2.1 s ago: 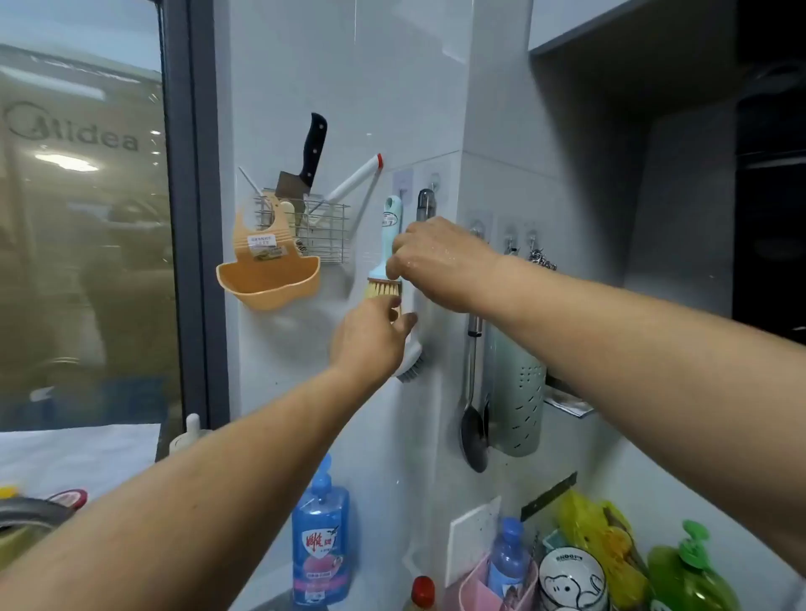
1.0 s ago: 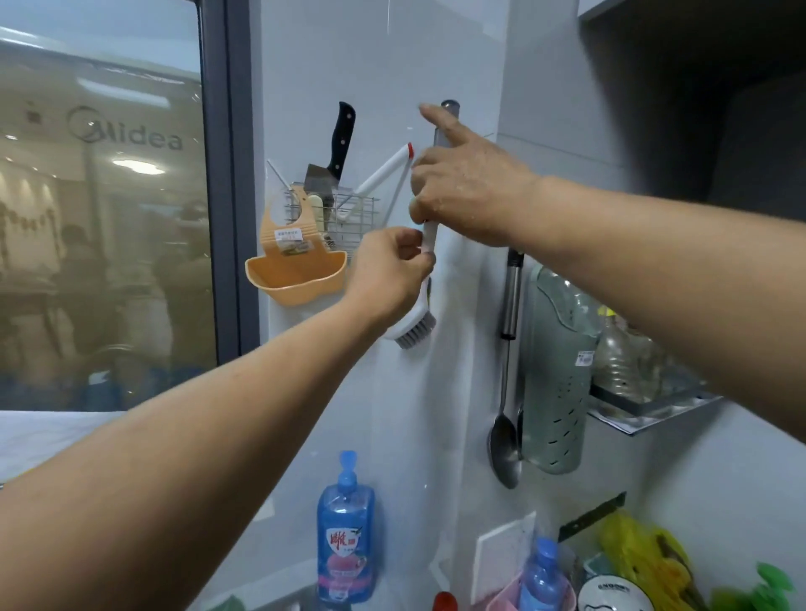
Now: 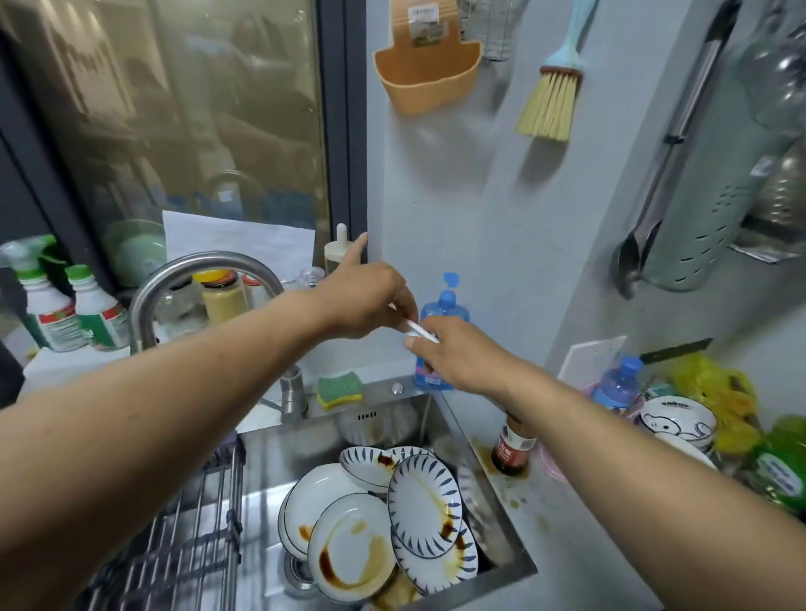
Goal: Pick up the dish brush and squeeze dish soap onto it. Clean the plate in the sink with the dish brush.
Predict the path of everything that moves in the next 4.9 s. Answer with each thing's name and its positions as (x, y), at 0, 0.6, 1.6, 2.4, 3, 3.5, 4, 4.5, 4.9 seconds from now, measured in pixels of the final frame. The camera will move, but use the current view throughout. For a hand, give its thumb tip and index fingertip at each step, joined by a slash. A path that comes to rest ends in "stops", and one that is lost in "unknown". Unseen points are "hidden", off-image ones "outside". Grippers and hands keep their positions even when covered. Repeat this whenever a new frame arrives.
white dish brush with gray handle: (426, 335) (449, 397) (458, 356) (457, 355) (442, 378) (431, 404) (425, 409) (416, 429) (422, 438)
white plate with blue rim strokes: (424, 504) (424, 504) (424, 504) (424, 504) (424, 504) (423, 504) (416, 491) (365, 455) (336, 457)
left hand: (408, 321)/(414, 318) (379, 299)/(403, 273) (415, 286)/(454, 269) (414, 292)/(454, 274) (387, 409)/(390, 409) (403, 493)/(400, 495) (380, 483)/(392, 477) (344, 487)/(342, 458) (335, 505)/(315, 471)
right hand: (406, 339)/(423, 357) (448, 371)/(430, 382) (456, 330)/(438, 343) (457, 330)/(440, 346) (440, 351)/(425, 376) (428, 379)/(415, 405) (422, 383)/(410, 410) (414, 425)/(411, 443) (417, 445)/(394, 421)

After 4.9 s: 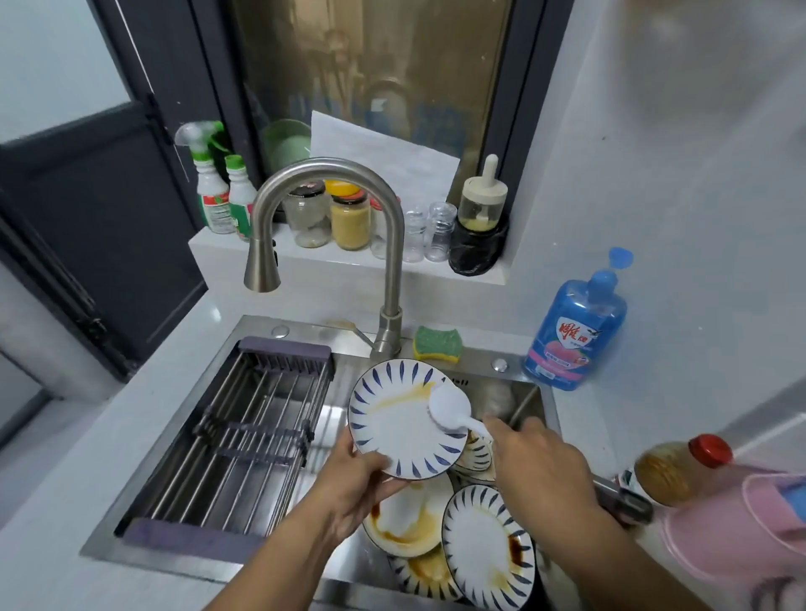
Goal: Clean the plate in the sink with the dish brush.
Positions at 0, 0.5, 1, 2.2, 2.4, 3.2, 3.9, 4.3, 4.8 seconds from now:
white dish brush with gray handle: (510, 445) (442, 476) (433, 458) (451, 435) (407, 469) (446, 482) (425, 465) (429, 514) (441, 440)
white plate with blue rim strokes: (408, 418) (401, 454) (396, 455) (393, 443) (389, 440) (367, 428) (393, 457) (371, 443) (392, 470)
left hand: (391, 469)/(384, 424) (385, 500)/(384, 445) (378, 504)/(381, 445) (377, 493)/(380, 434) (373, 498)/(378, 439) (354, 493)/(358, 421) (370, 518)/(383, 445) (357, 471)/(370, 445) (359, 511)/(382, 449)
right hand: (502, 450)/(483, 410) (428, 469)/(413, 445) (425, 447)/(406, 426) (449, 434)/(426, 408) (393, 458)/(381, 440) (432, 470)/(419, 460) (408, 454)/(396, 430) (415, 505)/(403, 490) (440, 438)/(396, 410)

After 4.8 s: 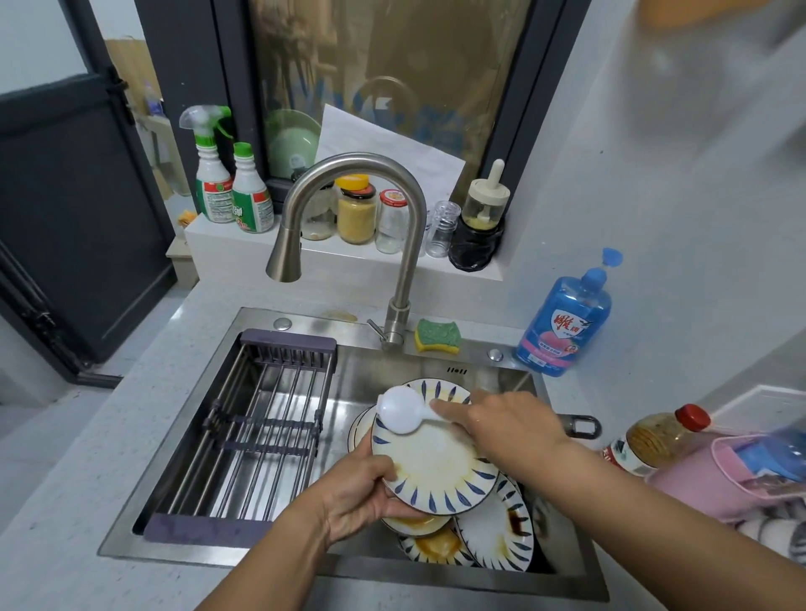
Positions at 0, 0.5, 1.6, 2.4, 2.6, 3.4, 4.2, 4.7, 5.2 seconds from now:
white dish brush with gray handle: (476, 417) (465, 482) (516, 425) (496, 412) (491, 408) (469, 398) (511, 387) (489, 370) (479, 353)
white plate with blue rim strokes: (435, 446) (414, 416) (420, 437) (425, 411) (421, 413) (407, 422) (386, 393) (407, 391) (403, 407)
left hand: (399, 488)/(414, 430) (373, 416)/(384, 413) (376, 416)/(393, 418) (444, 487)/(443, 412) (434, 447)/(458, 406) (414, 426)/(405, 391) (377, 393)/(374, 367) (391, 397)/(407, 378) (403, 418)/(406, 379)
right hand: (475, 416)/(431, 392) (450, 477)/(431, 462) (502, 416)/(474, 394) (469, 412)/(466, 408) (455, 378)/(457, 404) (444, 391)/(422, 373) (485, 377)/(467, 367) (438, 381)/(446, 353) (440, 356)/(425, 323)

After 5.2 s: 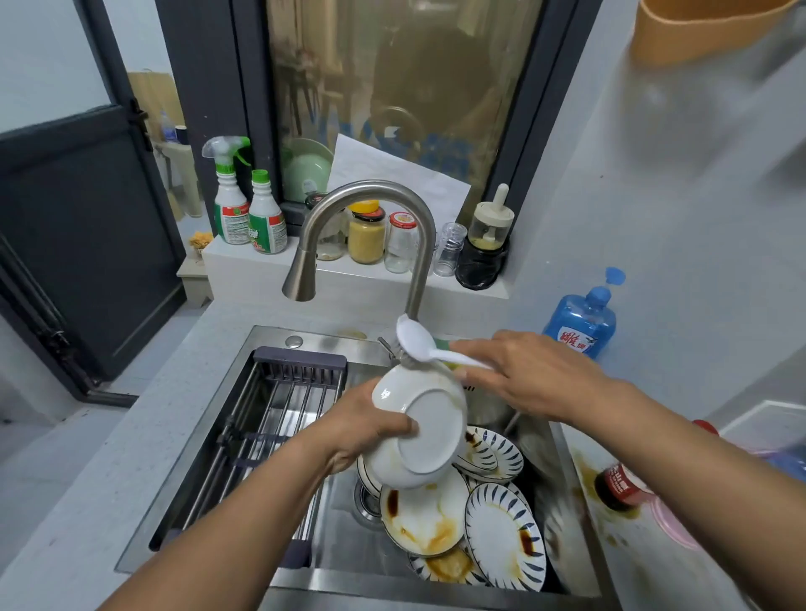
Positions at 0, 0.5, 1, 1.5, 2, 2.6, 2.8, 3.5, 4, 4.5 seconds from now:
white dish brush with gray handle: (491, 368) (525, 389) (502, 406) (499, 415) (502, 455) (516, 398) (490, 410) (507, 388) (518, 381) (506, 380)
white plate with blue rim strokes: (417, 422) (409, 398) (429, 418) (423, 423) (396, 397) (426, 438) (423, 449) (419, 431) (415, 415) (426, 401)
left hand: (417, 433)/(419, 395) (403, 402)/(396, 375) (406, 392)/(412, 391) (404, 400)/(411, 399) (368, 374)/(381, 386) (421, 439)/(418, 413) (429, 456)/(426, 422) (431, 442)/(423, 408) (418, 418)/(409, 390) (416, 406)/(425, 388)
right hand: (453, 371)/(438, 340) (509, 382)/(491, 374) (472, 400)/(463, 386) (469, 403)/(453, 395) (475, 448)/(460, 417) (494, 392)/(476, 387) (457, 404)/(451, 400) (482, 382)/(466, 380) (495, 370)/(488, 377) (463, 391)/(466, 375)

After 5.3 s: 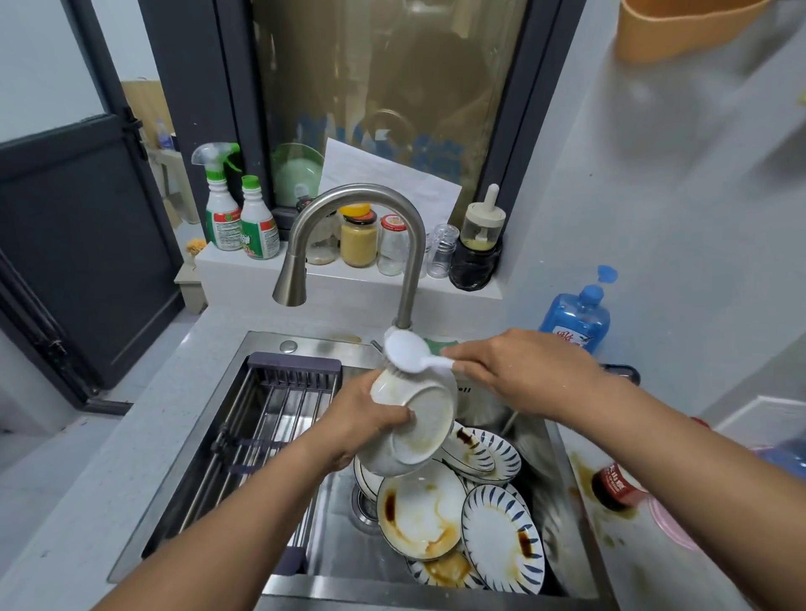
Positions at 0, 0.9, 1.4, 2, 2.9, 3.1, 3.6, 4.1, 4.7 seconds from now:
white dish brush with gray handle: (485, 368) (486, 439) (536, 377) (500, 419) (529, 393) (515, 398) (513, 424) (485, 435) (453, 457)
white plate with blue rim strokes: (408, 418) (390, 388) (409, 406) (394, 406) (440, 392) (443, 401) (443, 408) (393, 461) (359, 479)
left hand: (411, 420)/(409, 387) (377, 383)/(381, 395) (390, 405)/(396, 391) (376, 395)/(377, 382) (430, 432)/(434, 397) (435, 456)/(450, 413) (422, 446)/(424, 446) (409, 502)/(406, 490) (381, 515)/(382, 507)
right hand: (453, 358)/(435, 350) (463, 437)/(443, 403) (514, 370)/(494, 357) (468, 415)/(449, 400) (489, 344)/(487, 391) (477, 398)/(481, 405) (483, 416)/(483, 413) (481, 423)/(484, 450) (442, 449)/(435, 453)

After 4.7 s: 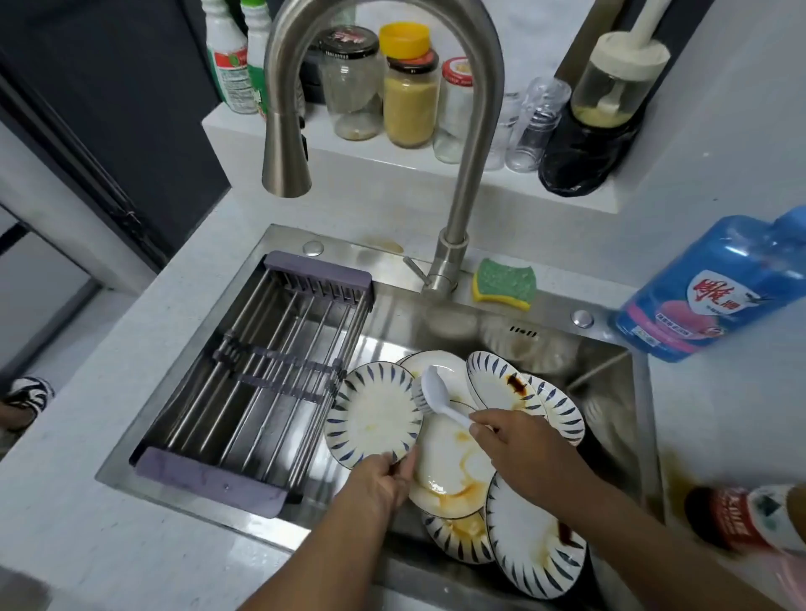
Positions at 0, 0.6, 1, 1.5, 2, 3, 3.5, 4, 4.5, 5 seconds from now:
white dish brush with gray handle: (487, 432) (488, 419) (495, 418) (541, 413) (582, 406) (595, 408) (610, 435) (591, 412) (567, 479) (520, 458)
white plate with blue rim strokes: (375, 416) (340, 410) (334, 411) (330, 421) stops
white plate with blue rim strokes: (504, 388) (504, 388) (504, 388) (504, 388) (502, 394) (515, 398) (489, 376) (503, 401) (483, 358) (486, 360)
left hand: (394, 461)/(399, 449) (369, 438)/(371, 438) (361, 441)/(368, 441) (408, 424)/(394, 434) (495, 393)/(486, 412) (489, 427)/(497, 396) (446, 435)/(462, 378) (441, 473)/(474, 409) (433, 446)/(453, 366) (434, 468)/(456, 397)
right hand: (474, 420)/(466, 418) (478, 414)/(469, 409) (485, 412)/(475, 406) (535, 408)/(524, 407) (575, 397)/(563, 393) (586, 395)/(578, 404) (593, 428)/(580, 424) (557, 401)/(533, 379) (538, 461)/(526, 434) (486, 443)/(472, 411)

